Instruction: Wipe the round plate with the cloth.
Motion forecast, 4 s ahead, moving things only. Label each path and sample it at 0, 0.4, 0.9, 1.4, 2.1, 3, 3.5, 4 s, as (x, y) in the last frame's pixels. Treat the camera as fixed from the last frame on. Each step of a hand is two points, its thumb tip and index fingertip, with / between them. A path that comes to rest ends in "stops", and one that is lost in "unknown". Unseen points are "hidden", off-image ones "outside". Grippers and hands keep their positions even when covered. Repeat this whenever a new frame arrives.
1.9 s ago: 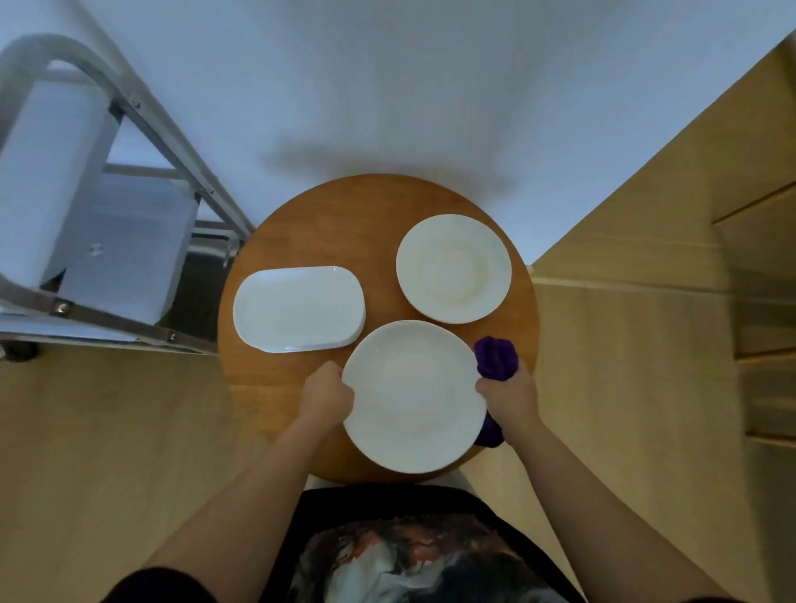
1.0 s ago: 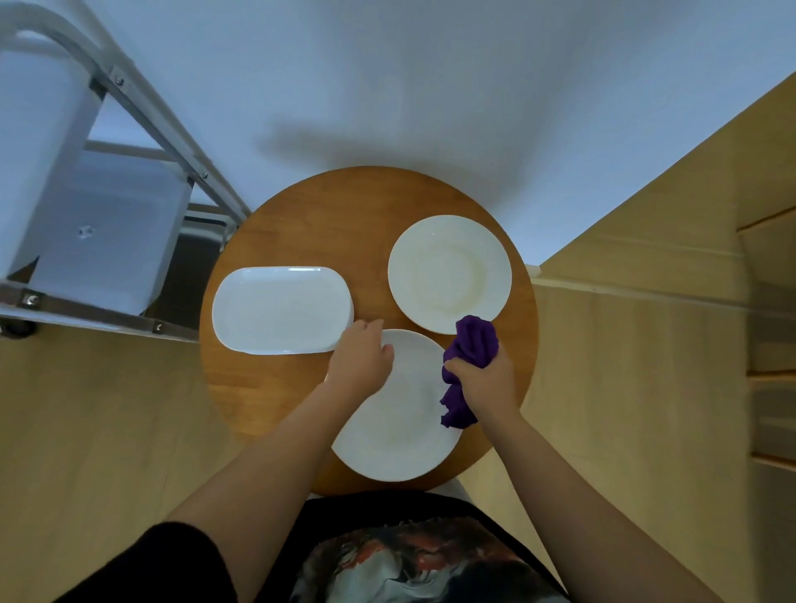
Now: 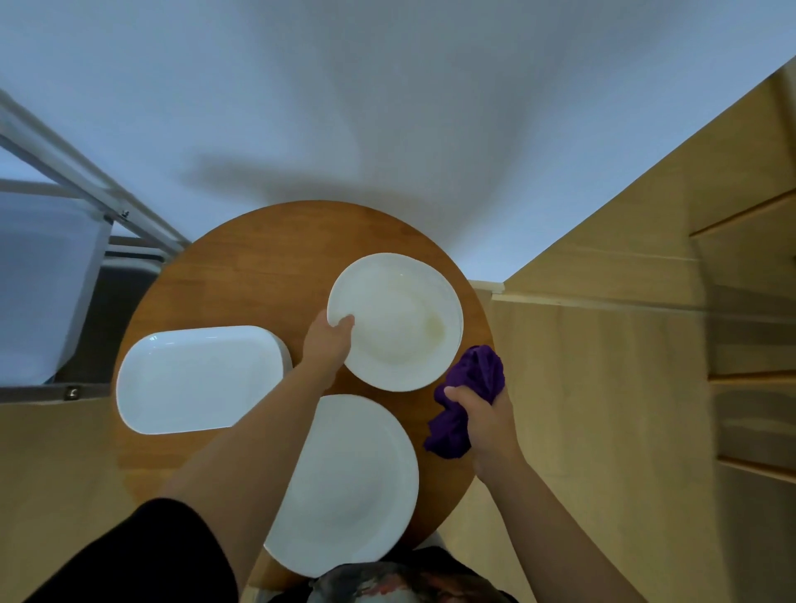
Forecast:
purple cloth: (465, 395) (476, 351) (404, 351) (201, 452) (184, 457) (158, 449) (228, 571) (331, 469)
round white plate: (396, 321) (394, 335) (352, 407) (229, 395) (248, 457) (128, 393) (41, 410) outside
left hand: (347, 312)/(338, 308) (328, 304)/(344, 310) (239, 346)/(286, 347) (22, 335)/(176, 337) outside/(141, 353) outside/(23, 288) outside/(83, 326) outside
right hand: (440, 389)/(463, 367) (425, 369)/(483, 322) (341, 309)/(431, 272) (127, 498)/(119, 411) (63, 563)/(121, 429) (102, 501)/(106, 396) outside/(91, 391) (200, 480)/(319, 374)

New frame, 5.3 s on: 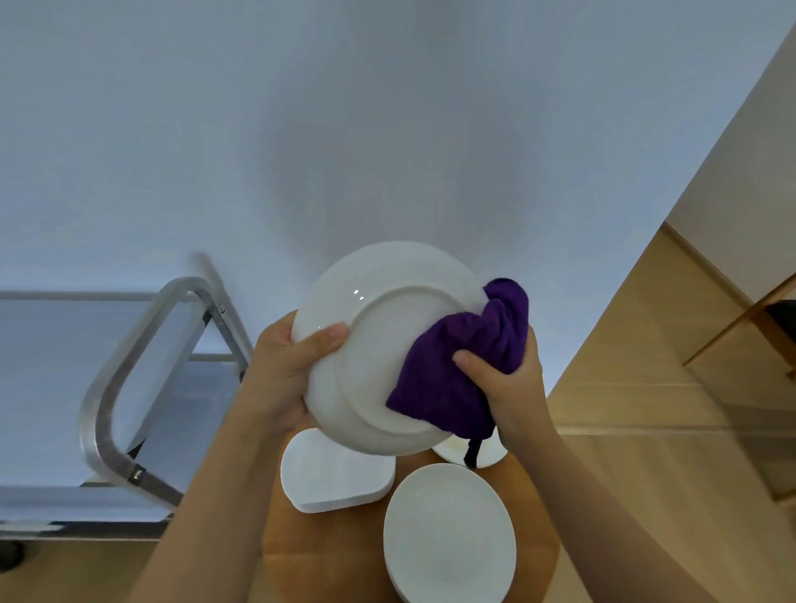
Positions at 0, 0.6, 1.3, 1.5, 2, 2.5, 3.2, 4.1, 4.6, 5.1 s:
purple cloth: (463, 363) (503, 355) (489, 363) (473, 344) (407, 352) (442, 402) (518, 464) (535, 511) (521, 502) (511, 480)
round white plate: (398, 348) (444, 403) (443, 372) (433, 363) (361, 350) (398, 386) (444, 415) (446, 528) (448, 562) (448, 562)
left hand: (353, 328)/(350, 308) (384, 342)/(408, 345) (449, 355)/(463, 369) (445, 340)/(450, 344) (357, 327)/(368, 339) (403, 361)/(401, 369) (477, 495)/(477, 426) (394, 513)/(398, 505) (387, 519)/(387, 515) (414, 465)/(399, 457)
right hand: (449, 357)/(488, 308) (486, 332)/(483, 305) (504, 313)/(526, 301) (461, 307)/(470, 286) (387, 357)/(399, 322) (447, 369)/(448, 359) (505, 424)/(500, 400) (509, 495)/(523, 462) (497, 490)/(514, 454) (487, 473)/(504, 440)

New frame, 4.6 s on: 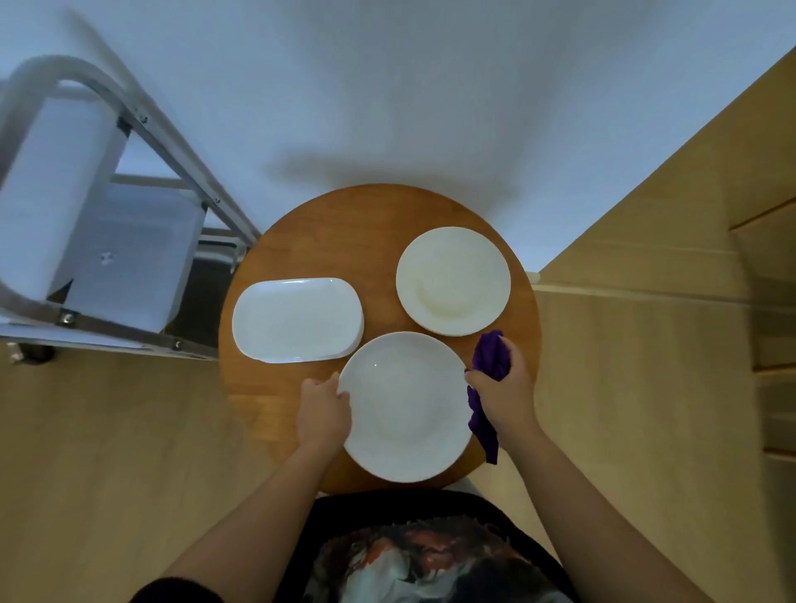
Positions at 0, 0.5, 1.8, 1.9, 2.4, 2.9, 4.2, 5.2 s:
purple cloth: (488, 385) (482, 361) (514, 336) (520, 329) (485, 284) (428, 263) (376, 360) (372, 316)
round white plate: (453, 281) (453, 281) (453, 270) (452, 268) (455, 282) (418, 314) (354, 330) (305, 276)
left hand: (342, 383)/(345, 376) (377, 333)/(364, 321) (402, 259)/(403, 275) (399, 259)/(402, 274) (380, 251)/(413, 264) (333, 251)/(365, 264) (282, 202)/(333, 248) (208, 155)/(280, 199)
right hand: (464, 372)/(493, 334) (457, 352)/(486, 316) (506, 325)/(522, 297) (515, 316)/(534, 289) (446, 267)/(516, 255) (361, 245)/(422, 184) (340, 395)/(315, 345) (313, 340)/(346, 239)

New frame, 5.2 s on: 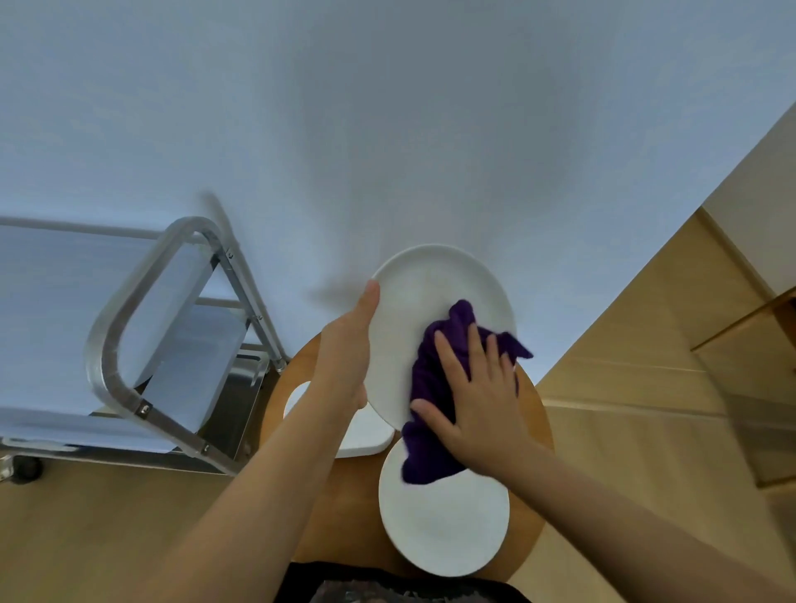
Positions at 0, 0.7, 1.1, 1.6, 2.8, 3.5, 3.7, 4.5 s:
purple cloth: (455, 379) (479, 360) (507, 397) (428, 305) (533, 308) (490, 339) (473, 310) (470, 343)
round white plate: (438, 341) (440, 321) (439, 331) (414, 360) (451, 367) (450, 339) (435, 328) (417, 334)
left hand: (376, 277)/(393, 304) (373, 298)/(365, 318) (388, 316)/(385, 310) (430, 316)/(405, 310) (406, 294)/(426, 302) (457, 322)/(473, 324) (447, 304)/(455, 301) (388, 298)/(404, 292)
right hand: (414, 396)/(436, 329) (440, 363)/(461, 307) (481, 386)/(469, 354) (415, 360)/(408, 247) (502, 279)/(495, 267) (502, 285)/(495, 285) (468, 276)/(474, 263) (455, 357)/(456, 312)

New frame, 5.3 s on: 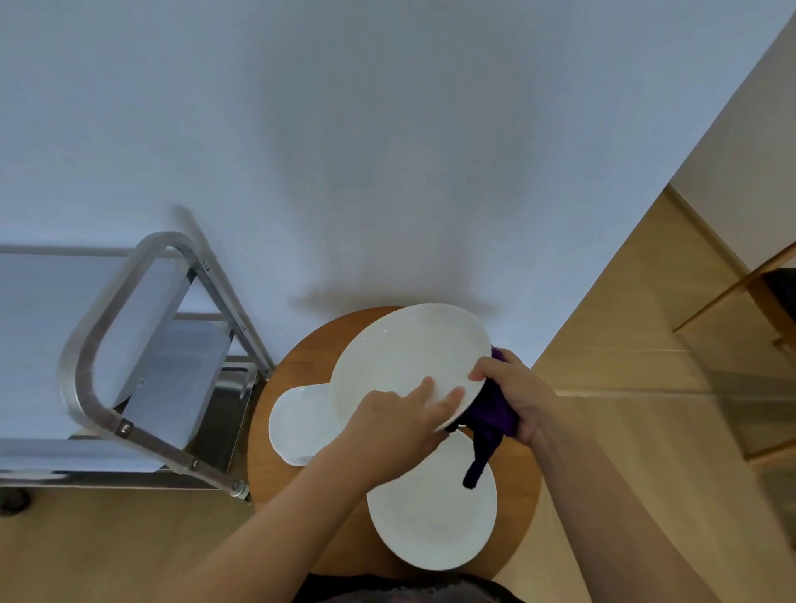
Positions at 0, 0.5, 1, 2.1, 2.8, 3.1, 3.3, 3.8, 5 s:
purple cloth: (490, 410) (520, 473) (466, 404) (511, 436) (482, 476) (481, 473) (479, 450) (482, 402) (505, 338)
round white plate: (412, 373) (431, 442) (446, 427) (432, 459) (432, 493) stops
round white plate: (459, 351) (459, 351) (459, 351) (459, 351) (459, 351) (459, 351) (459, 351) (459, 337) (485, 273)
left hand: (447, 430)/(462, 378) (366, 406)/(373, 405) (377, 378)/(386, 385) (367, 420)/(377, 426) (372, 465)/(375, 478) (380, 477)/(369, 469) (395, 450)/(380, 430) (414, 391)/(409, 399) (420, 316)/(436, 328)
right hand: (462, 377)/(465, 358) (485, 447)/(488, 409) (447, 382)/(461, 358) (496, 407)/(501, 406) (464, 460)/(468, 451) (463, 456)/(466, 447) (465, 431)/(470, 418) (473, 380)/(482, 376) (477, 325)/(507, 303)

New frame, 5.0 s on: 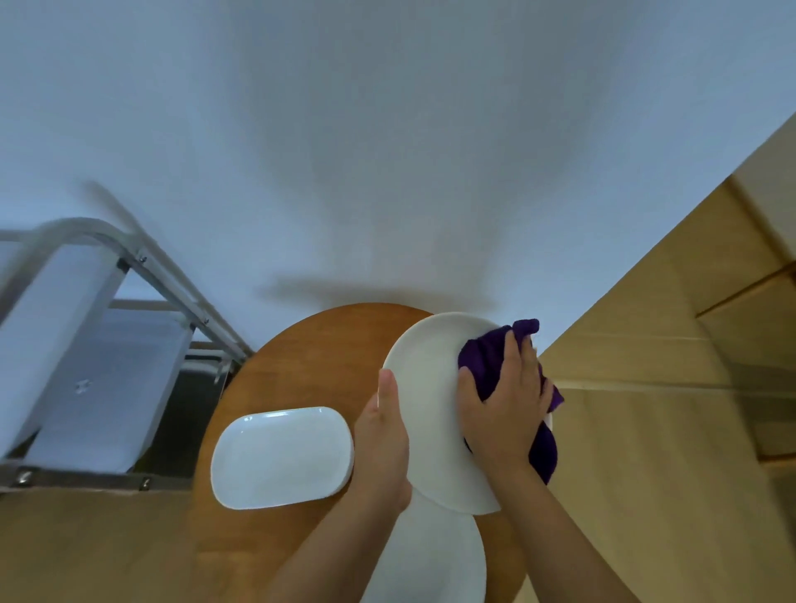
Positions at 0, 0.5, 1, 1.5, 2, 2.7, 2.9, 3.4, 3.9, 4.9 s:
purple cloth: (504, 385) (379, 401) (396, 517) (375, 463) (400, 402) (338, 514) (476, 530) (491, 475) (266, 480) (480, 439)
round white plate: (463, 413) (408, 441) (369, 450) (394, 519) (325, 480) (302, 443) (348, 454) (252, 430) outside (292, 475)
left hand: (383, 366)/(410, 370) (294, 358)/(341, 371) (232, 364)/(311, 375) (291, 369)/(336, 399) (162, 347)/(242, 377) (134, 329)/(297, 340) (192, 373)/(254, 366) (205, 429)/(190, 353) (244, 578)/(274, 462) outside/(237, 408)
right hand: (466, 366)/(509, 332) (304, 425)/(313, 347) (366, 596)/(331, 508) (304, 495)/(298, 424) (357, 462)/(367, 371) (259, 552)/(296, 433) (370, 549)/(418, 362) (488, 434)/(494, 393) (269, 566)/(214, 332) (432, 442)/(448, 340)

